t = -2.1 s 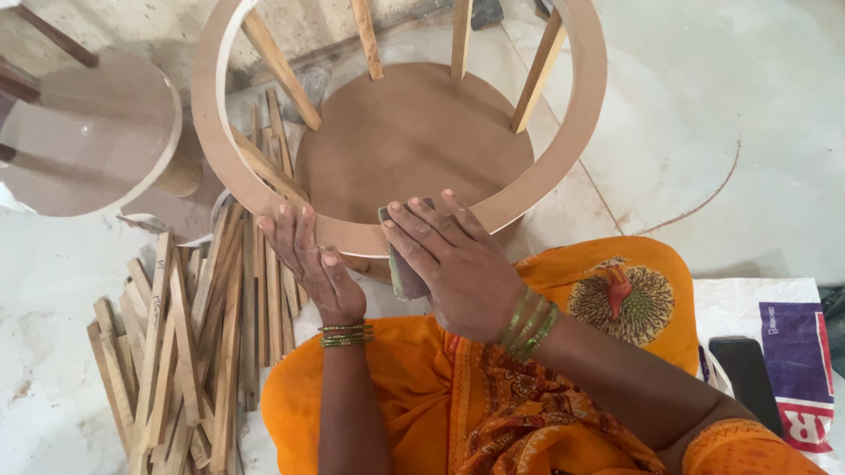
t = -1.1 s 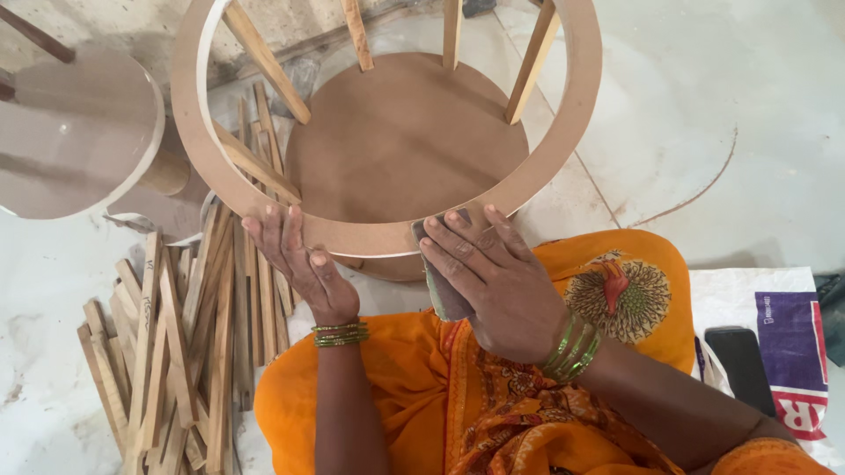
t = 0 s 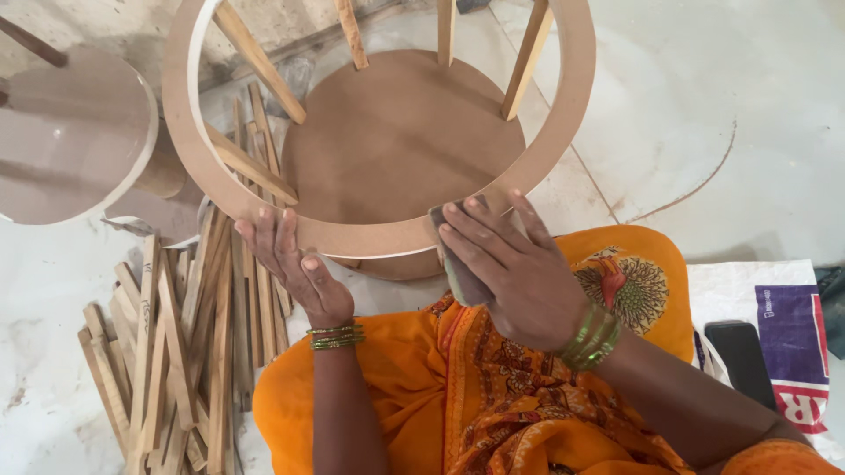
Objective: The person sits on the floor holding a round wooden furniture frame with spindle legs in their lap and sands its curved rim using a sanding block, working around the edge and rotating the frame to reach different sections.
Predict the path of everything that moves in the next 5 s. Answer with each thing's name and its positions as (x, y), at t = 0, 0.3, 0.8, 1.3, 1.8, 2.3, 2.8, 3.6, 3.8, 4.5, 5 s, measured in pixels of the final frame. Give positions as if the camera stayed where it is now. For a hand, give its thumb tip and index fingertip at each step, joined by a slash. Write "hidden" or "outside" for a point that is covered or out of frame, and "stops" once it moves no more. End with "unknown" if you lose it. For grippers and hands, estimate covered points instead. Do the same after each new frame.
dark folded sandpaper block: (466, 252) (442, 226) (466, 225) (490, 231) (506, 226) (511, 209) (513, 187) (537, 176) (525, 141) (542, 133) (548, 129)
right hand: (489, 291)/(447, 223) (469, 258)/(425, 195) (488, 259)/(445, 193) (508, 266)/(470, 200) (536, 262)/(487, 196) (529, 238)/(489, 184) (532, 222)/(493, 166) (555, 198)/(515, 154) (539, 161)/(504, 121) (555, 157)/(520, 111) (554, 144)/(527, 108)

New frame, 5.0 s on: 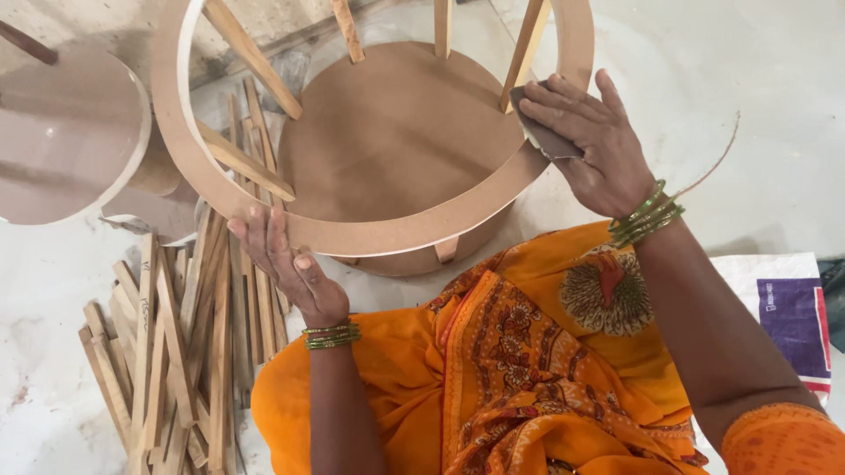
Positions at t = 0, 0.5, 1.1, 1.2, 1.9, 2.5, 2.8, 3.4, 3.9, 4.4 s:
dark folded sandpaper block: (547, 123) (556, 124) (557, 114) (555, 106) (561, 108) (563, 107) (568, 124) (557, 121) (549, 130) (549, 129)
right hand: (552, 138)/(525, 102) (558, 138)/(535, 107) (557, 129)/(533, 97) (554, 128)/(531, 90) (557, 128)/(538, 94) (563, 125)/(540, 92) (559, 142)/(541, 114) (552, 134)/(529, 114) (558, 157)/(526, 116) (542, 151)/(519, 127)

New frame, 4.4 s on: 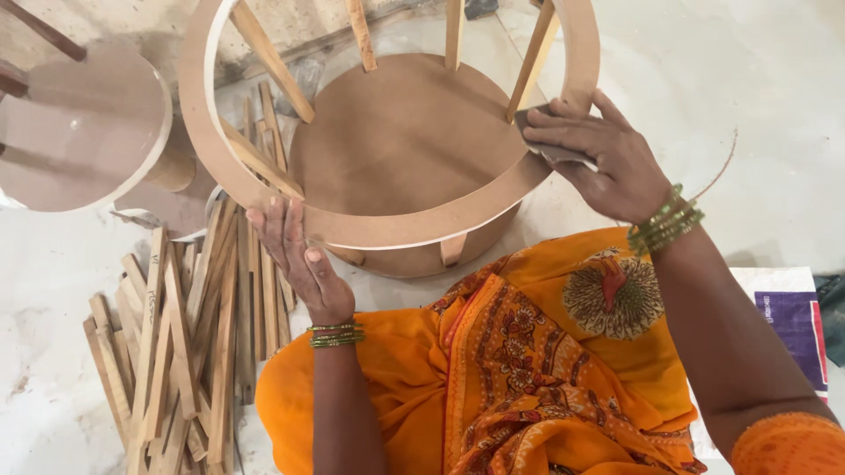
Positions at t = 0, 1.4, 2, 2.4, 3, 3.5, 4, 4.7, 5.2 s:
dark folded sandpaper block: (554, 137) (538, 154) (534, 166) (521, 162) (509, 173) (496, 181) (479, 193) (476, 265) (496, 212)
left hand: (308, 251)/(295, 201) (311, 252)/(294, 204) (311, 251)/(296, 203) (311, 251)/(297, 201) (311, 250)/(299, 201) (312, 251)/(298, 201) (312, 251)/(294, 203) (487, 270)/(493, 227) (471, 227)/(483, 185)
right hand: (547, 159)/(526, 134) (542, 177)/(526, 162) (536, 188)/(520, 169) (520, 183)/(503, 161) (506, 191)/(491, 171) (495, 201)/(479, 179) (470, 211)/(461, 191) (471, 280)/(479, 238) (441, 277)/(439, 268)

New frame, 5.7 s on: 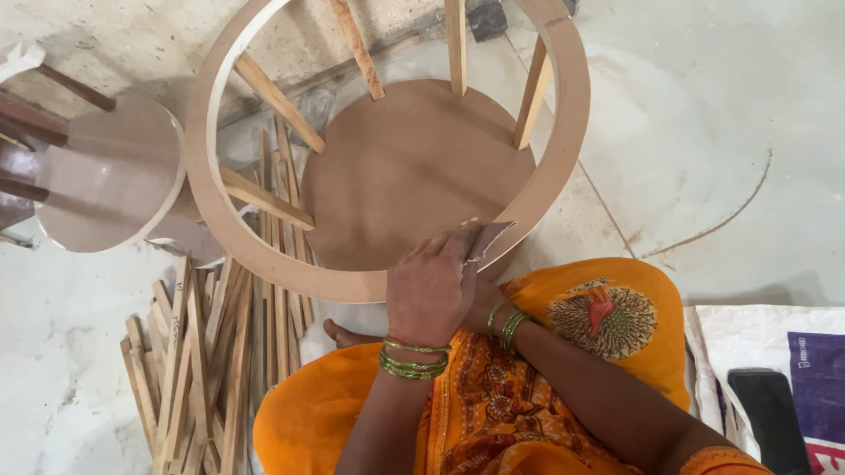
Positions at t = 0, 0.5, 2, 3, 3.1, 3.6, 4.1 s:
dark folded sandpaper block: (481, 243) (478, 249) (422, 272) (450, 244) (453, 240) (421, 266) (463, 230)
left hand: (467, 264)/(473, 223) (464, 266)/(472, 226) (415, 281)/(424, 253) (406, 269)/(395, 240) (404, 264)/(395, 223) (419, 267)/(405, 227) (476, 238)/(474, 223)
right hand: (438, 305)/(441, 301) (437, 311)/(441, 302) (461, 353)/(454, 336) (483, 267)/(459, 252) (482, 267)/(460, 253) (421, 279)/(413, 251) (492, 177)/(474, 147)

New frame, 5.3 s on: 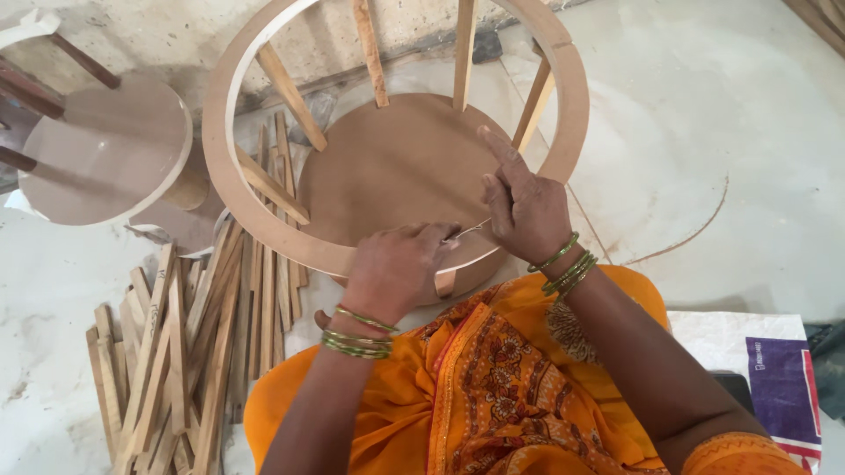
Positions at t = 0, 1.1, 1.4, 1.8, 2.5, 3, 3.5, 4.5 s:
dark folded sandpaper block: (440, 237) (410, 242) (421, 238) (434, 236) (447, 232) (403, 243) (368, 237) (418, 240)
left hand: (447, 249)/(446, 233) (408, 245)/(403, 235) (415, 245)/(406, 238) (434, 244)/(425, 239) (437, 244)/(429, 234) (400, 247)/(394, 238) (367, 240)/(361, 236) (408, 245)/(401, 240)
right hand: (488, 180)/(488, 128) (483, 183)/(478, 140) (482, 183)/(478, 138) (485, 181)/(481, 139) (487, 180)/(481, 138) (486, 179)/(481, 139) stops

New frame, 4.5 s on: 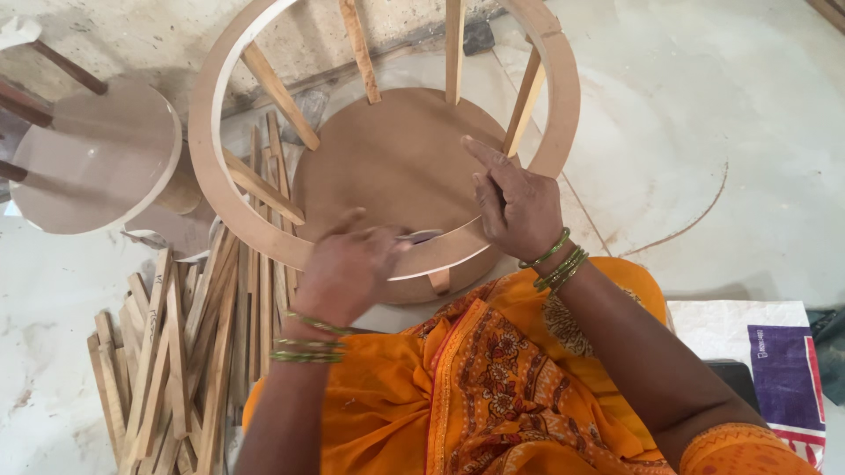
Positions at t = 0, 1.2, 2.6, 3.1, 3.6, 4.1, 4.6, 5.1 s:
dark folded sandpaper block: (413, 237) (418, 237) (397, 238) (469, 246) (480, 251) (464, 263) (462, 245) (472, 227)
left hand: (402, 243)/(396, 238) (399, 249)/(400, 246) (386, 241)/(384, 233) (450, 252)/(429, 215) (429, 218)/(419, 230) (444, 226)/(427, 210) (449, 227)/(429, 204) (453, 231)/(432, 200)
right hand: (479, 178)/(468, 138) (479, 179)/(468, 139) (471, 178)/(461, 140) (479, 259)/(476, 222) (498, 287)/(474, 260) (463, 301)/(450, 265) (489, 288)/(448, 249) (513, 270)/(467, 231)

